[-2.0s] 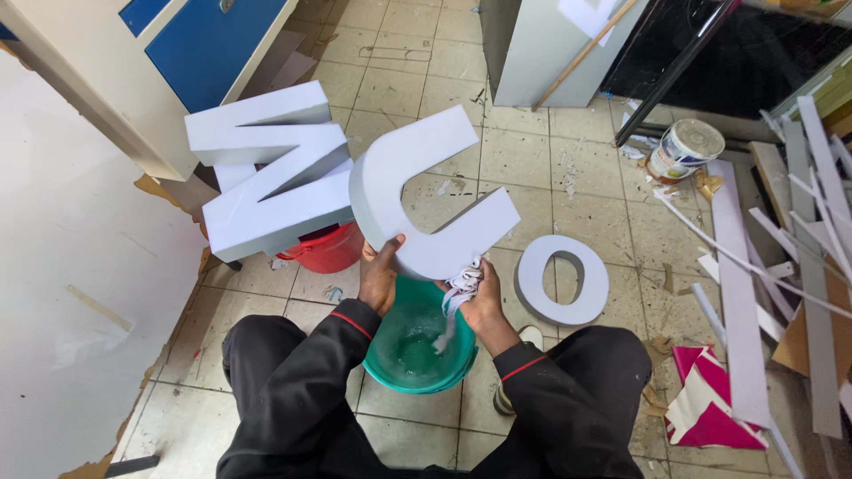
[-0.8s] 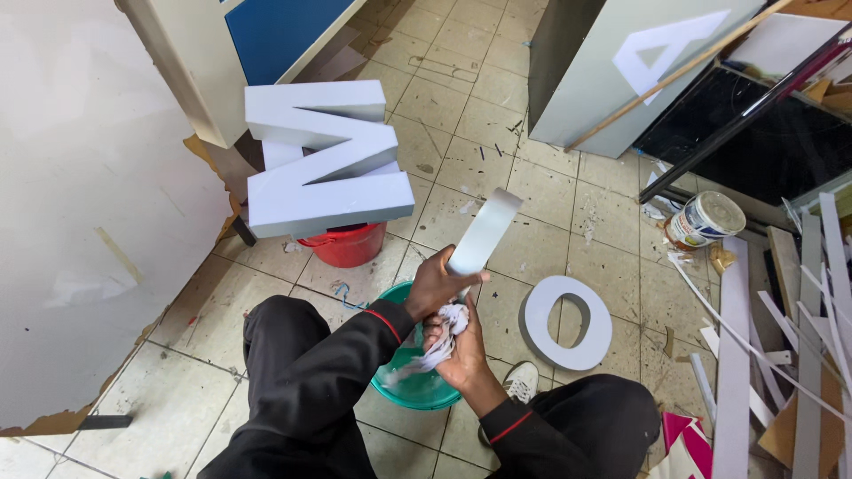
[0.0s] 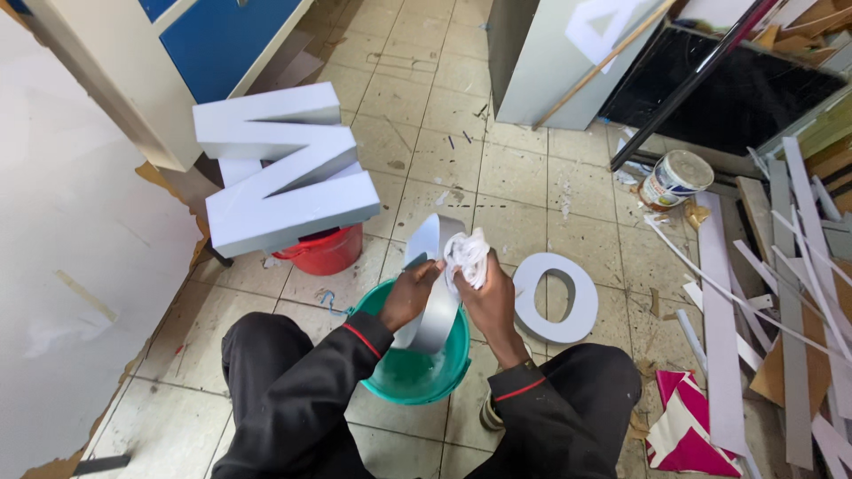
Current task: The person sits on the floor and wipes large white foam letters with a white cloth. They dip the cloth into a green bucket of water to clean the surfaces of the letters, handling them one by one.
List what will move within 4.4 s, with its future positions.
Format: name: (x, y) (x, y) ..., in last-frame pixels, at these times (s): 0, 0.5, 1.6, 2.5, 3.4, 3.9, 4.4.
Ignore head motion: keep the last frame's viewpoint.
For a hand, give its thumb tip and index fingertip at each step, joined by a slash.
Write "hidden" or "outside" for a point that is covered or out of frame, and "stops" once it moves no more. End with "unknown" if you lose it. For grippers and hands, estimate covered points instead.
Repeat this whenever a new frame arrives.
white letter U: (431, 282) (415, 257) (516, 254) (486, 171) (418, 214) (439, 254) (456, 281)
white cloth: (467, 255) (457, 276) (573, 309) (506, 284) (494, 231) (429, 221) (467, 228)
left hand: (446, 264)/(448, 267) (420, 244)/(423, 270) (269, 241)/(268, 241) (362, 209)/(407, 200) (345, 186)/(373, 205) (396, 221)/(430, 221) (442, 240)/(459, 267)
right hand: (455, 277)/(474, 258) (451, 292)/(463, 274) (582, 266)/(578, 273) (552, 257)/(525, 241) (492, 256)/(507, 215) (420, 264)/(427, 239) (454, 262)/(464, 237)

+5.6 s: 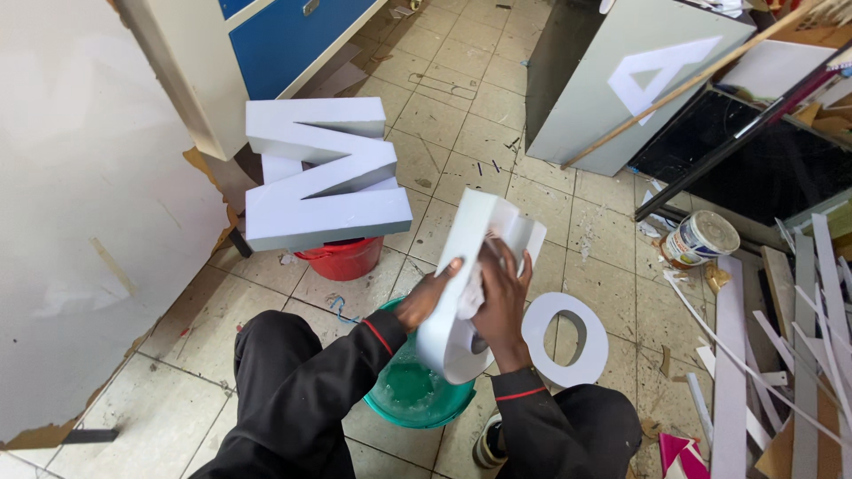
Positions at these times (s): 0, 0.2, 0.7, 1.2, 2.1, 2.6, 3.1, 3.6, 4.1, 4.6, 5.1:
white letter U: (473, 286) (479, 317) (454, 252) (481, 274) (459, 241) (473, 284) (453, 250) (399, 206) (368, 181) (355, 178) (375, 188)
white cloth: (474, 286) (505, 272) (437, 316) (452, 317) (419, 314) (452, 292) (522, 294) (582, 302) (527, 320) (467, 335) (436, 337)
left hand: (468, 262)/(472, 293) (486, 281)/(483, 307) (433, 236)/(445, 264) (456, 248)/(461, 277) (369, 236)/(410, 228) (443, 253)/(451, 279) (431, 241)/(435, 247) (318, 210)/(351, 201) (282, 197)/(307, 181) (269, 210)/(298, 185) (260, 228)/(342, 186)
right hand: (476, 284)/(478, 249) (486, 262)/(509, 236) (431, 321)/(430, 299) (460, 304)/(453, 285) (418, 346)/(427, 319) (455, 297)/(459, 266) (544, 300)/(513, 269) (621, 309)/(592, 255) (535, 316)/(515, 255) (465, 323)/(468, 315) (432, 336)/(433, 317)

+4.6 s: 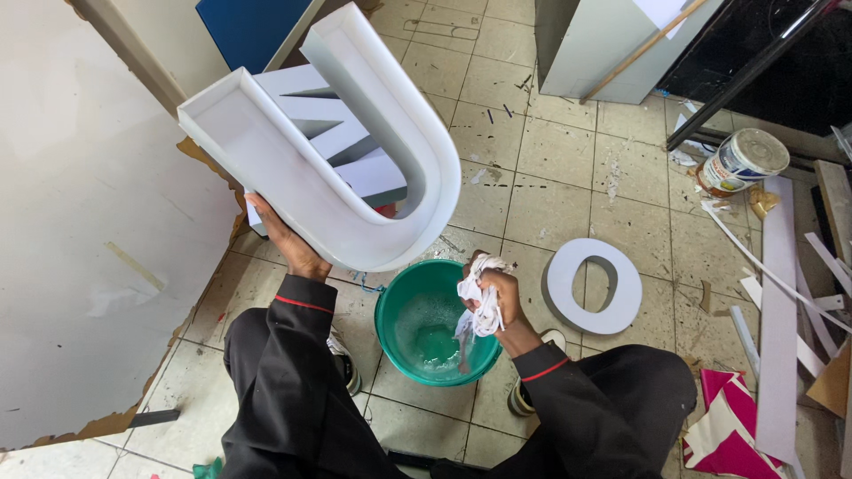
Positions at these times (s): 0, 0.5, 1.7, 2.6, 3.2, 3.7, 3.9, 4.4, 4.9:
white letter U: (335, 149) (358, 157) (436, 208) (473, 264) (430, 196) (409, 179) (425, 190) (424, 193) (433, 201)
white cloth: (481, 298) (451, 302) (426, 272) (474, 216) (425, 248) (452, 255) (463, 260) (468, 261) (495, 229)
left hand: (246, 197)/(279, 165) (241, 217)/(324, 159) (381, 202)/(399, 196) (455, 220)/(475, 249) (373, 198)/(397, 193) (315, 200)/(354, 179) (336, 201)/(375, 186) (341, 190)/(377, 179) (357, 209)/(392, 195)
right hand: (477, 286)/(479, 278) (445, 301)/(446, 283) (424, 305)/(417, 275) (469, 264)/(467, 223) (421, 310)/(404, 286) (455, 277)/(454, 265) (469, 273)/(470, 261) (475, 279)/(469, 260) (481, 272)/(486, 235)

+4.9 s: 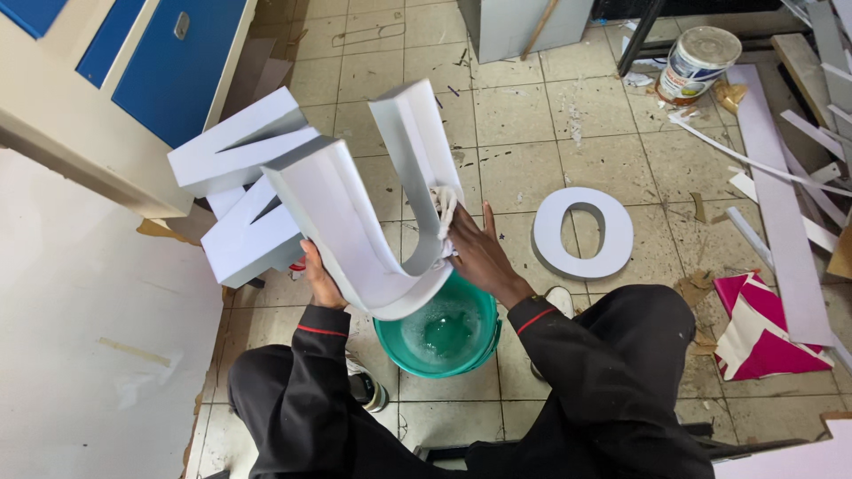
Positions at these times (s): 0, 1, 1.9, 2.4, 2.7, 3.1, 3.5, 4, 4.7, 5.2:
white letter U: (373, 206) (433, 272) (426, 281) (423, 255) (438, 271) (415, 238) (397, 229) (355, 216) (426, 238) (423, 273)
white cloth: (443, 213) (501, 204) (479, 251) (466, 256) (492, 241) (473, 246) (474, 205) (445, 216) (486, 228) (488, 225)
left hand: (298, 237)/(334, 212) (389, 234)/(403, 238) (429, 246)/(439, 269) (397, 226)/(411, 235) (422, 240)/(443, 249) (366, 221)/(382, 220) (315, 229)/(347, 206) (282, 243)/(320, 207) (363, 249)/(397, 239) (411, 247)/(428, 258)
right hand: (444, 257)/(435, 221) (485, 230)/(484, 204) (488, 215)/(468, 223) (465, 231)/(459, 235) (507, 198)/(479, 199) (481, 215)/(453, 229) (448, 238)/(454, 229) (465, 279)/(434, 237) (474, 238)/(470, 213) (495, 219)/(488, 198)

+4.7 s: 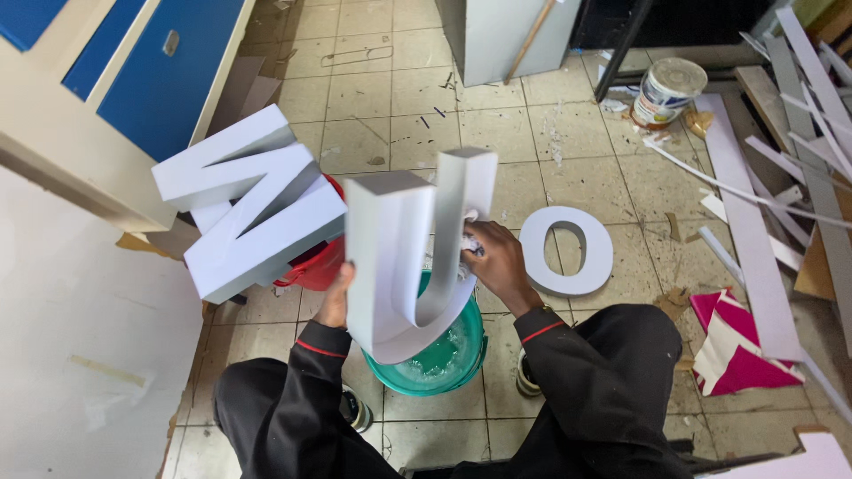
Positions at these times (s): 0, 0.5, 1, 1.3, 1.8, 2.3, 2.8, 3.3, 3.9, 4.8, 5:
white letter U: (413, 253) (410, 286) (404, 287) (403, 286) (398, 265) (394, 258) (387, 250) (380, 253) (392, 265) (389, 256) (383, 259)
white cloth: (471, 243) (473, 241) (460, 260) (451, 293) (443, 294) (431, 316) (421, 307) (415, 313) (444, 274) (435, 314) (432, 319)
left hand: (350, 263)/(384, 253) (398, 261)/(414, 272) (388, 250)/(410, 263) (384, 251)/(405, 259) (365, 244)/(386, 244) (360, 258)/(382, 242) (344, 248)/(373, 240) (346, 251)/(368, 264) (352, 247)/(376, 257) (346, 245)/(365, 251) (341, 246)/(354, 258)
right hand: (460, 253)/(455, 228) (479, 235)/(473, 215) (456, 226)/(453, 251) (443, 248)/(449, 275) (434, 280)/(434, 276) (425, 302)/(426, 300) (403, 318)/(421, 283) (384, 339)/(410, 282) (442, 283)/(430, 250) (413, 328)/(432, 315) (411, 330)/(430, 315)

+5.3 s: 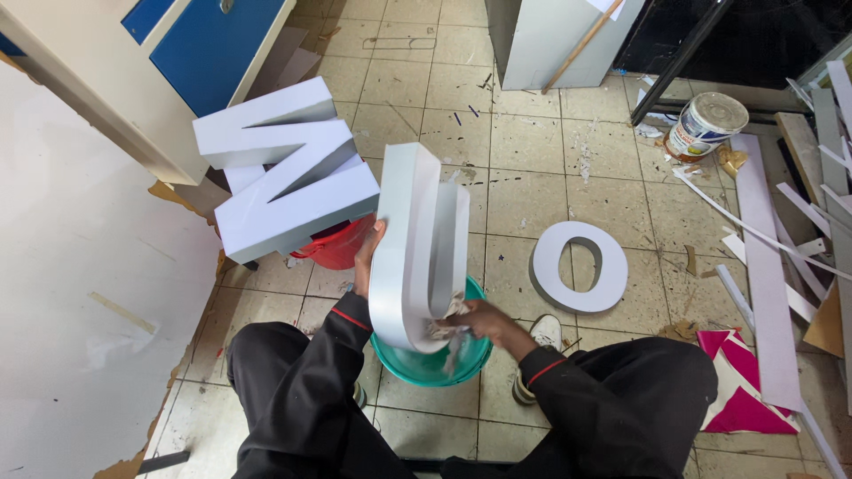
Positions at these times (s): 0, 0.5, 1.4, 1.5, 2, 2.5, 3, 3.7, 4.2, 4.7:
white letter U: (418, 246) (426, 240) (462, 272) (463, 281) (446, 233) (437, 240) (475, 245) (634, 202) (632, 240) (594, 249)
white cloth: (450, 326) (500, 241) (485, 260) (517, 236) (527, 299) (487, 355) (515, 343) (602, 257) (597, 280) (551, 284)
left hand: (379, 224)/(391, 236) (412, 217)/(425, 224) (482, 259)/(470, 220) (497, 280)/(487, 238) (462, 230)/(426, 202) (436, 210)/(403, 216) (445, 215)/(431, 222) (459, 314)/(448, 286) (452, 330)/(443, 297) (454, 327)/(438, 302)
right hand: (431, 324)/(452, 309) (489, 267)/(498, 230) (479, 269)/(482, 240) (505, 246)/(515, 220) (522, 270)/(538, 275) (476, 375)/(483, 320) (495, 325)/(518, 309) (609, 229)/(645, 238) (624, 257)/(603, 252) (576, 267)/(559, 269)

